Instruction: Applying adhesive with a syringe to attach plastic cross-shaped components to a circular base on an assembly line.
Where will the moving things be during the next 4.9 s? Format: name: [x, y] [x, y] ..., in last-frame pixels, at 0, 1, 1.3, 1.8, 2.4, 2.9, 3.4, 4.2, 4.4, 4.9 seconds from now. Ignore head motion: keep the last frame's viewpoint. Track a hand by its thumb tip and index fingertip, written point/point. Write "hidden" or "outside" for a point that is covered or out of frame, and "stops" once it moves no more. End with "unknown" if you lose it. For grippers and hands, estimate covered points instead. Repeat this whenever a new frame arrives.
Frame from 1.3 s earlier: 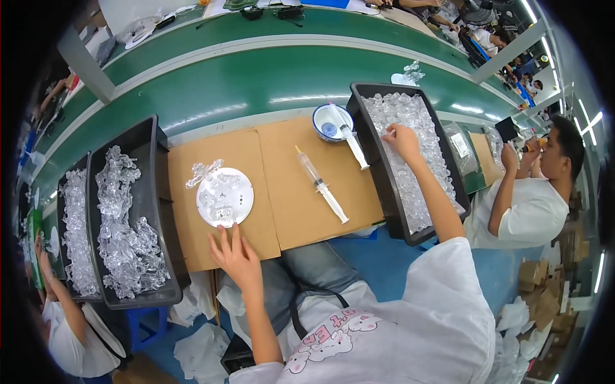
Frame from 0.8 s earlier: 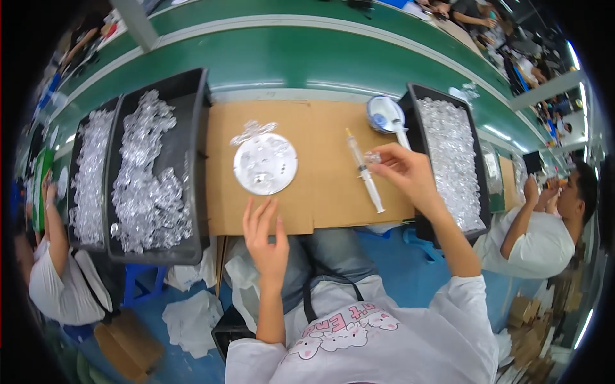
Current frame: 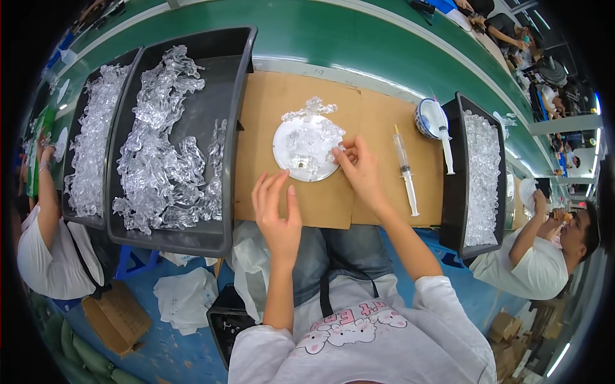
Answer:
white round base with clear ornament: [307, 147] [324, 141] [347, 150] [381, 179] [385, 187] [387, 170] [399, 167] [397, 162] [403, 165] [410, 169]
syringe with yellow tip: [406, 173] [403, 165] [437, 192] [437, 201] [436, 204] [433, 217] [431, 214] [435, 214] [425, 213] [421, 215]
small clear plastic piece: [334, 154] [344, 148] [367, 157] [401, 190] [404, 197] [395, 178] [400, 176] [392, 169] [393, 170] [397, 177]
left hand: [290, 190]/[286, 173] [318, 95]/[313, 87] [338, 80]/[332, 74] [371, 99]/[364, 83] [375, 99]/[366, 83] [355, 85]/[345, 71] [364, 83]/[353, 68] [355, 81]/[344, 71] [358, 82]/[346, 74] [363, 92]/[353, 82]
right hand: [334, 152]/[342, 147] [404, 188]/[403, 175] [450, 221]/[450, 208] [468, 235]/[461, 231] [468, 241]/[464, 237] [463, 246]/[460, 243] [460, 246]/[457, 244] [465, 246]/[461, 244] [457, 245]/[453, 242] [448, 245]/[443, 243]

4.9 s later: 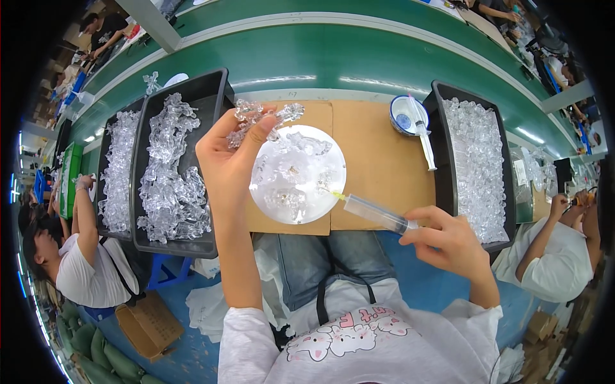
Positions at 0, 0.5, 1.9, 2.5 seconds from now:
white round base with clear ornament: [297, 174] [307, 74] [338, 58] [338, 58]
syringe with yellow tip: [381, 215] [372, 194] [382, 156] hidden
white round base with clear ornament: [176, 82] [176, 82] [283, 160] [288, 173]
left hand: [272, 117]/[268, 110] [303, 43]/[301, 40] [278, 128]/[288, 114] [301, 152]/[288, 142]
right hand: [421, 244]/[409, 242] [380, 224]/[379, 217] [389, 175]/[387, 157] [231, 166]/[224, 164]

